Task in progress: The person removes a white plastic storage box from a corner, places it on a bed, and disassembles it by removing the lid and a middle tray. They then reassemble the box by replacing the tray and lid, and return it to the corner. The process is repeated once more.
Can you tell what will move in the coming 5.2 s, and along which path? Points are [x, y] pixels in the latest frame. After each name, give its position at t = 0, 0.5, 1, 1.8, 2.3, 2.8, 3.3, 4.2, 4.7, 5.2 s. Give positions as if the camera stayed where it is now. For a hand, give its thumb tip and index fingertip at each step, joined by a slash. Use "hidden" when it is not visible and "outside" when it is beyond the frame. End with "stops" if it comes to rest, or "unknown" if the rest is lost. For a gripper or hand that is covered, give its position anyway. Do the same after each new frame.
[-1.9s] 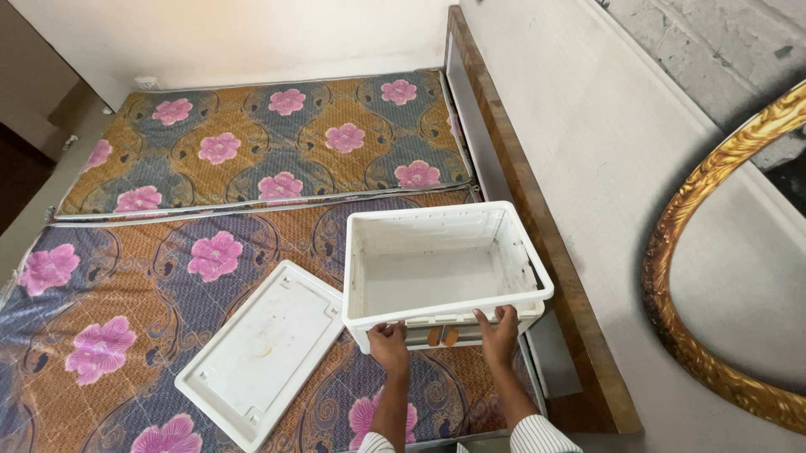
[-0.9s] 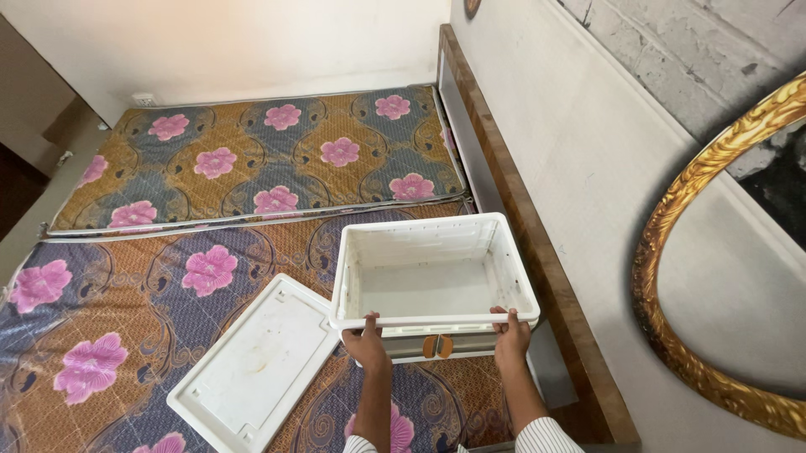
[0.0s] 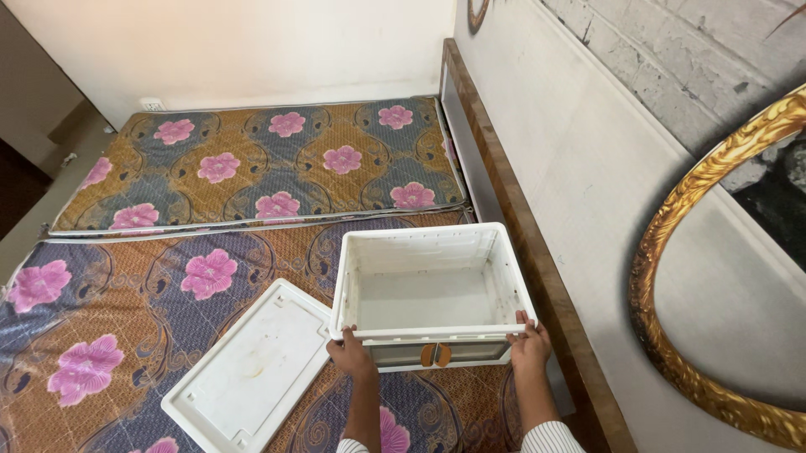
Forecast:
white rectangular plastic rim frame: [429, 277] [429, 276] [431, 278] [431, 266] [427, 280] [393, 272] [327, 283] [253, 325] [265, 351] [269, 352]
left hand: [347, 328]/[345, 331] [343, 329]/[330, 332] [342, 329]/[339, 324] [343, 330]/[337, 321] [334, 336]/[337, 327] [317, 348]/[314, 337] [266, 382]/[260, 371] [212, 437]/[202, 431] [215, 451]/[211, 446] [209, 441]/[218, 452]
right hand: [532, 321]/[532, 314] [531, 317]/[528, 312] [529, 307]/[533, 298] [526, 309]/[531, 299] [521, 308]/[527, 298] [467, 305]/[471, 295] [401, 301]/[403, 294] [335, 311]/[332, 306] [330, 324]/[326, 324] [323, 329]/[322, 326]

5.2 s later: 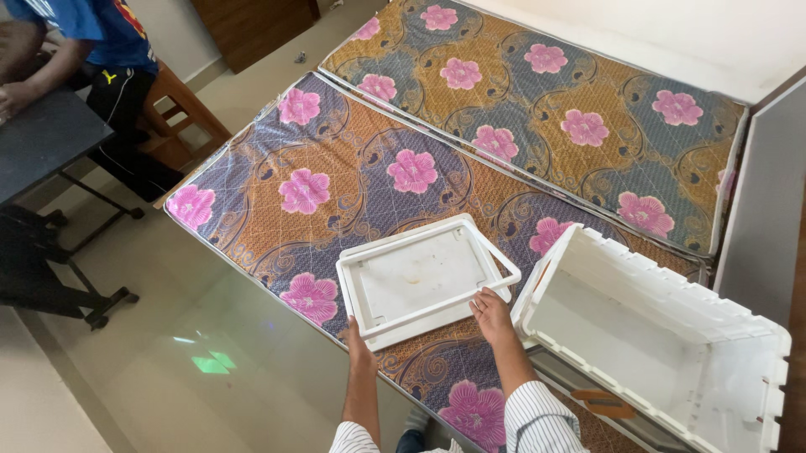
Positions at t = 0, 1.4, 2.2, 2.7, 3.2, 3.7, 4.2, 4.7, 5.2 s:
white rectangular plastic rim frame: [426, 278] [391, 267] stops
white collapsible storage box: [649, 346] [649, 346] [648, 348] [641, 348] [639, 345] [636, 346] [636, 343] stops
left hand: [350, 314]/[348, 322] [497, 298]/[501, 285] [533, 324]/[524, 300] [527, 333]/[529, 320] [529, 339]/[531, 331] [522, 341]/[527, 333] [524, 335]/[522, 319] [526, 331]/[515, 314] [526, 332]/[522, 320]
right hand: [480, 290]/[477, 284] [629, 378]/[638, 362] [710, 439]/[730, 439] [694, 435]/[711, 431] [677, 431]/[698, 428] [689, 438]/[693, 435] [689, 439]/[721, 433] [694, 448]/[734, 441] [683, 439]/[738, 439]

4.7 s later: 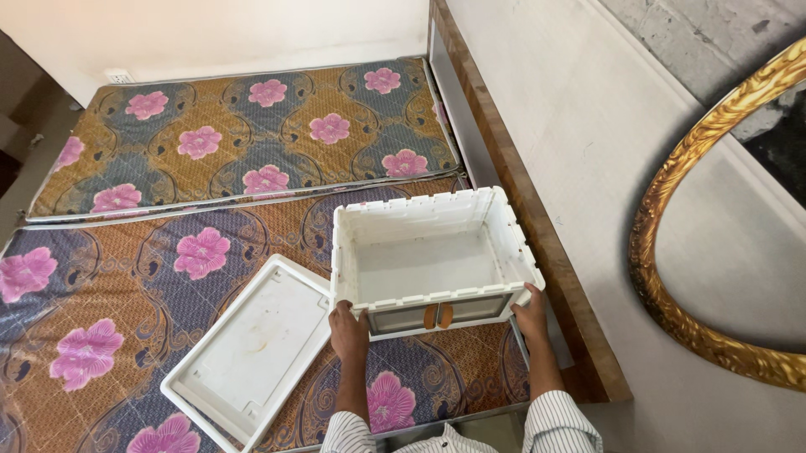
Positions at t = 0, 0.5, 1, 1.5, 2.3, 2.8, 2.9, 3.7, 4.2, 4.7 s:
left hand: [364, 313]/[347, 306] [366, 312]/[358, 306] [375, 294]/[359, 283] [377, 274]/[365, 265] [367, 234]/[349, 213] [365, 228]/[353, 207] [364, 228]/[354, 209] [369, 242]/[354, 231] [367, 260]/[357, 252] [383, 274]/[377, 260]
right hand: [510, 303]/[525, 280] [503, 302]/[526, 277] [490, 291]/[514, 273] [476, 264]/[495, 246] [473, 222]/[490, 201] [467, 214]/[481, 185] [466, 214]/[479, 184] [472, 225]/[485, 206] [476, 239]/[488, 224] [496, 266]/[508, 249]

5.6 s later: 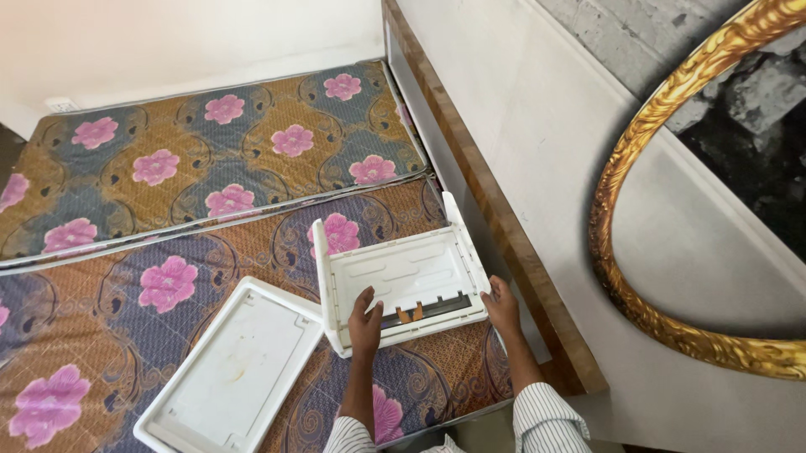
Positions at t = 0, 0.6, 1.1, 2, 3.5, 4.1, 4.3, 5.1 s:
left hand: [379, 303]/[370, 287] [344, 321]/[333, 307] [347, 328]/[338, 314] [255, 396]/[242, 390] [272, 355]/[266, 338] [341, 335]/[342, 313] [374, 342]/[379, 318] [512, 442]/[523, 413]
right hand: [479, 289]/[490, 271] [440, 301]/[449, 282] [441, 309]/[449, 291] [331, 325]/[329, 308] [371, 310]/[372, 299] [463, 340]/[456, 319] [498, 367]/[488, 341] outside

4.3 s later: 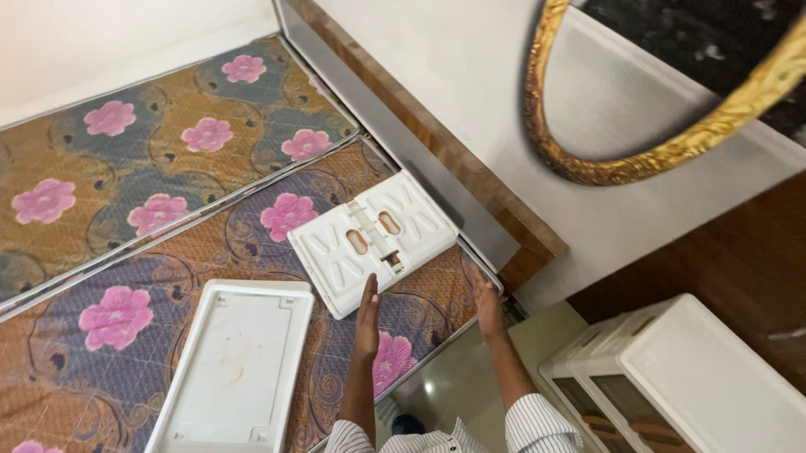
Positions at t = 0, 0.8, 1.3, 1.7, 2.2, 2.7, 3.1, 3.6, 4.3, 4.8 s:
white storage box with lid: [699, 390] [699, 390] [699, 390] [699, 390] [699, 390] [699, 390] [699, 390] [697, 350] [702, 357] [709, 360]
left hand: [375, 296]/[370, 275] [521, 335]/[522, 310] [618, 367]/[616, 344] [673, 372]/[670, 350] [675, 348]/[677, 332] [687, 349]/[683, 335] [672, 340]/[663, 321] [626, 313]/[612, 294] [622, 312]/[623, 301] [620, 312]/[623, 304]
right hand: [489, 282]/[473, 265] [644, 395]/[633, 368] outside/[732, 445] outside outside/[750, 429] [772, 447]/[754, 425] outside/[774, 449] [773, 450]/[779, 451] outside outside

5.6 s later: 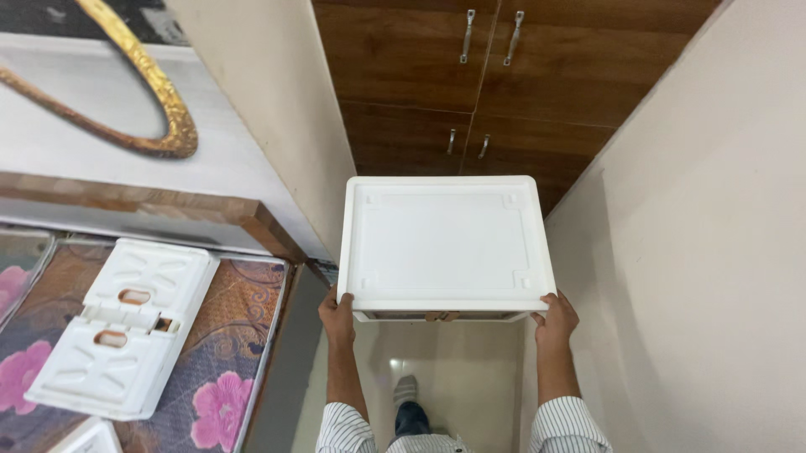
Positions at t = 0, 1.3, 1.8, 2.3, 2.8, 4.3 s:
white storage box with lid: [445, 248] [289, 351] [196, 386] [134, 388] [96, 368] [63, 344]
left hand: [349, 295]/[346, 283] outside outside outside outside outside
right hand: [543, 298]/[549, 286] [419, 329]/[418, 310] [334, 340]/[335, 320] [274, 315]/[272, 297] [221, 284]/[217, 270] [170, 271]/[186, 251]

